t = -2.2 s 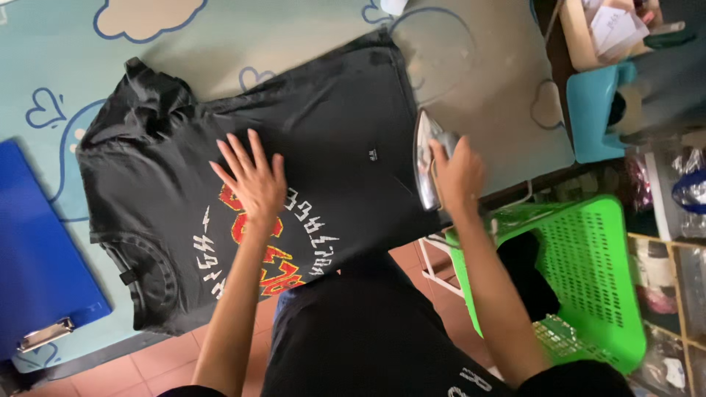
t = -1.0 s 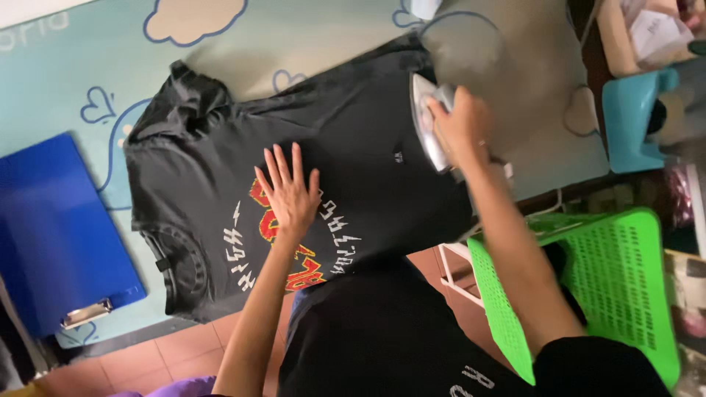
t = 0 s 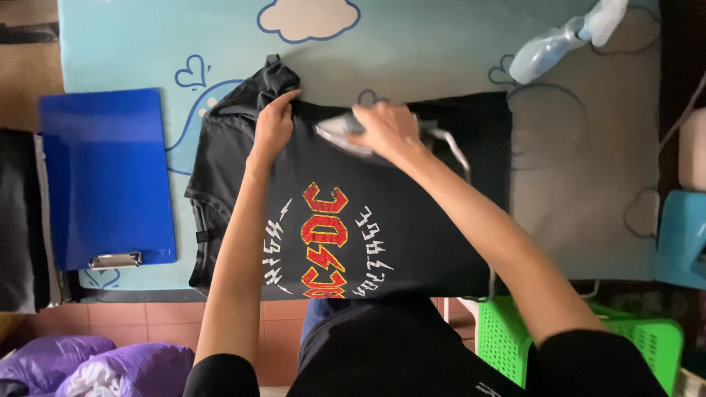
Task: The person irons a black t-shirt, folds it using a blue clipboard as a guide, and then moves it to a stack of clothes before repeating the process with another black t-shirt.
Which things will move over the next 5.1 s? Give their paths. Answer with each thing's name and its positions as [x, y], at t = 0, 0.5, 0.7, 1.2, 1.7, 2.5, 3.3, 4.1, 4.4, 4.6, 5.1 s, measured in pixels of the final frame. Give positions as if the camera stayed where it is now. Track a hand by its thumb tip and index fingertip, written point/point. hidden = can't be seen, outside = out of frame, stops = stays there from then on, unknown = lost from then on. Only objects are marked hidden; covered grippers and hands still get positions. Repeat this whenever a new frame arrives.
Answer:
black AC/DC t-shirt: [347, 198] [347, 195] [347, 195] [330, 198] [352, 199] [352, 199] [356, 205] [349, 193] stops
grey clothes iron: [364, 135] [488, 144] [500, 154] [494, 162] [499, 127] [324, 154] [437, 38] [436, 32] stops
left hand: [286, 105]/[299, 90] [379, 147]/[381, 124] [410, 123]/[414, 105] [484, 94]/[480, 88] [390, 129]/[390, 112] [237, 167]/[211, 145] [234, 116]/[218, 105] [213, 116]/[213, 123] [211, 112]/[201, 106] [229, 66]/[216, 58] [238, 45]/[239, 34]
right hand: [341, 139]/[366, 126] [479, 126]/[508, 133] [488, 137]/[513, 151] [479, 162]/[501, 162] [480, 121]/[506, 120] [305, 144]/[331, 134] [457, 24]/[499, 35] [250, 39]/[262, 29] [279, 37]/[294, 39] [279, 73]/[290, 60] [276, 67]/[288, 61]

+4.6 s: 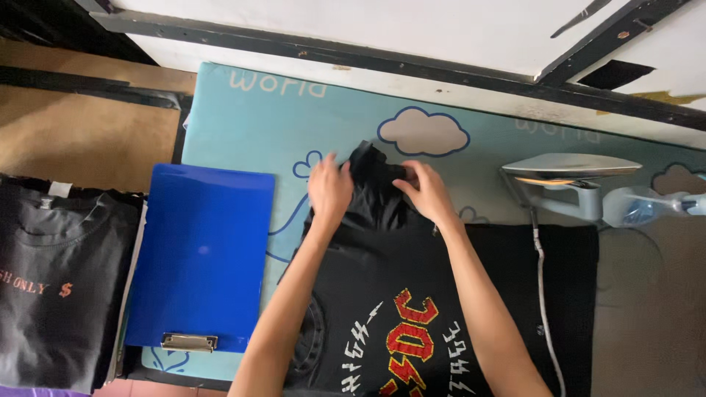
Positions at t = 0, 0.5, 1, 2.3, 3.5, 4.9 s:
grey clothes iron: [565, 184] [565, 184] [565, 184] [565, 184] [565, 184] [386, 185]
left hand: [345, 164]/[334, 155] [361, 151]/[367, 143] [354, 146]/[352, 135] [338, 199]/[314, 186] [414, 217]/[409, 177] [315, 226]/[307, 225]
right hand: [393, 180]/[402, 168] [399, 180]/[407, 173] [422, 184]/[432, 175] [350, 158]/[369, 141] [426, 184]/[436, 188] [370, 176]/[394, 164]

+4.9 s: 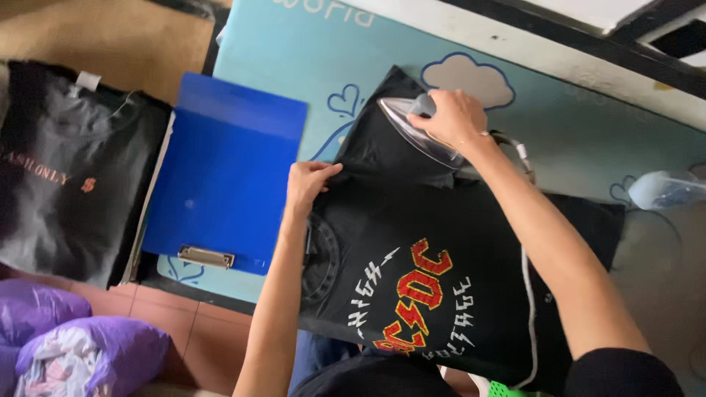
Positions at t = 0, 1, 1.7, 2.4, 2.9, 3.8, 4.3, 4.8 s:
grey clothes iron: [424, 130] [413, 118] [393, 155] [398, 122] [370, 264] [532, 332] [692, 339] [684, 353]
left hand: [340, 166]/[331, 166] [332, 165]/[331, 169] [331, 165]/[329, 168] [336, 162]/[331, 171] [327, 175]/[317, 173] [399, 288]/[387, 265] [390, 293]/[364, 278] [312, 302]/[286, 299]
right hand: [407, 119]/[433, 111] [394, 105]/[412, 101] [383, 155]/[397, 140] [383, 106]/[404, 98] [350, 252]/[372, 249] [531, 307]/[548, 320] [700, 345]/[690, 343] [545, 373]/[553, 370]

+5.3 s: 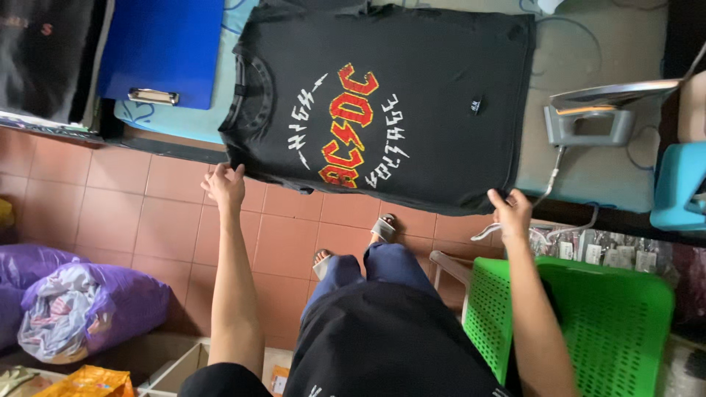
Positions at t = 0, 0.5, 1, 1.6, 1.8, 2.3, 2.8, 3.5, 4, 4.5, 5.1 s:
black AC/DC t-shirt: [375, 105] [363, 130] [339, 189] [352, 74] [375, 25] [388, 20] outside outside [380, 12] [381, 12] outside
left hand: [243, 166]/[232, 168] [183, 185]/[182, 185] [151, 212]/[149, 206] outside outside outside [257, 51]/[251, 57] [261, 40]/[269, 49] [275, 120]/[272, 131] [261, 99]/[247, 99] [286, 72]/[283, 64]
right hand: [491, 191]/[498, 194] [528, 217]/[533, 215] [535, 228]/[541, 229] [558, 63]/[575, 66] outside/[589, 8] outside [339, 87]/[351, 73] [354, 71]/[358, 74] [337, 103]/[356, 94] [362, 98]/[370, 91] [271, 95]/[270, 85]

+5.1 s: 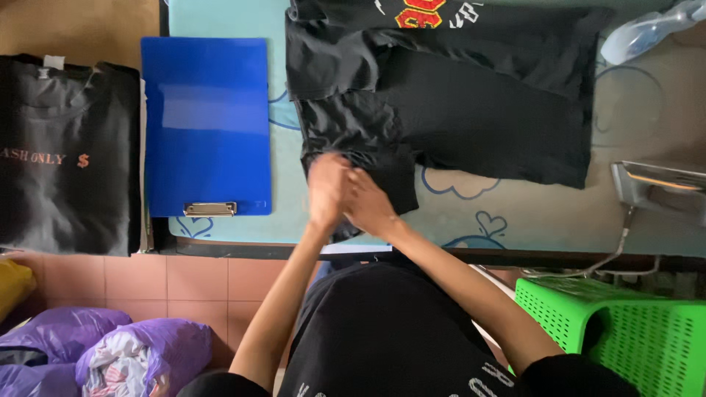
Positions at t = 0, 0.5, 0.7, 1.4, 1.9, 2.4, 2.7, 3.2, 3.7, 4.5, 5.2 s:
grey clothes iron: [662, 190] [662, 190] [662, 190] [662, 190] [665, 162] [389, 191] [341, 169] [354, 185] [347, 174] [596, 170] [690, 142]
left hand: [344, 171]/[340, 163] [355, 178]/[335, 150] [378, 204]/[364, 173] [441, 193]/[419, 167] [430, 209]/[432, 196] [361, 226]/[326, 216] [366, 230]/[331, 217] [335, 236]/[327, 235] [328, 244]/[323, 246] [413, 191]/[396, 168] [312, 201]/[281, 200]
right hand: [336, 202]/[334, 194] [393, 191]/[410, 161] [407, 193]/[423, 190] [589, 204]/[636, 210] [661, 178]/[683, 176] [373, 187]/[392, 174] [320, 164]/[338, 151] [336, 180]/[360, 169] [332, 171]/[352, 157] [610, 172]/[621, 179] [565, 161]/[576, 175]

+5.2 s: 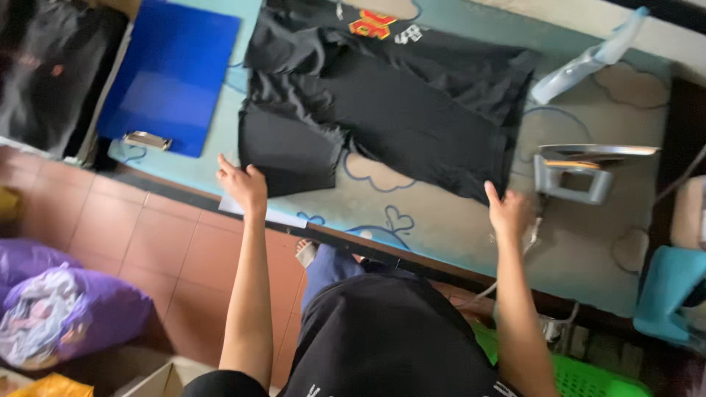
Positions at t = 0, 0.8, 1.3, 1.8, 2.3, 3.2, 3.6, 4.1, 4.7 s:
black AC/DC t-shirt: [381, 105] [376, 159] [378, 165] [377, 174] [388, 140] [394, 134] [377, 115] stops
left hand: [250, 167]/[218, 154] [239, 221]/[230, 236] [269, 180]/[250, 161] [277, 112]/[273, 104] outside outside [380, 136]/[387, 106] [375, 232]/[395, 205] [428, 218]/[443, 191]
right hand: [489, 183]/[502, 203] [495, 240]/[508, 244] [478, 214]/[492, 209] [485, 148]/[489, 144] [510, 59]/[513, 59] [511, 29]/[517, 21] [375, 151]/[385, 123] [417, 165]/[427, 142] [473, 208]/[493, 192]

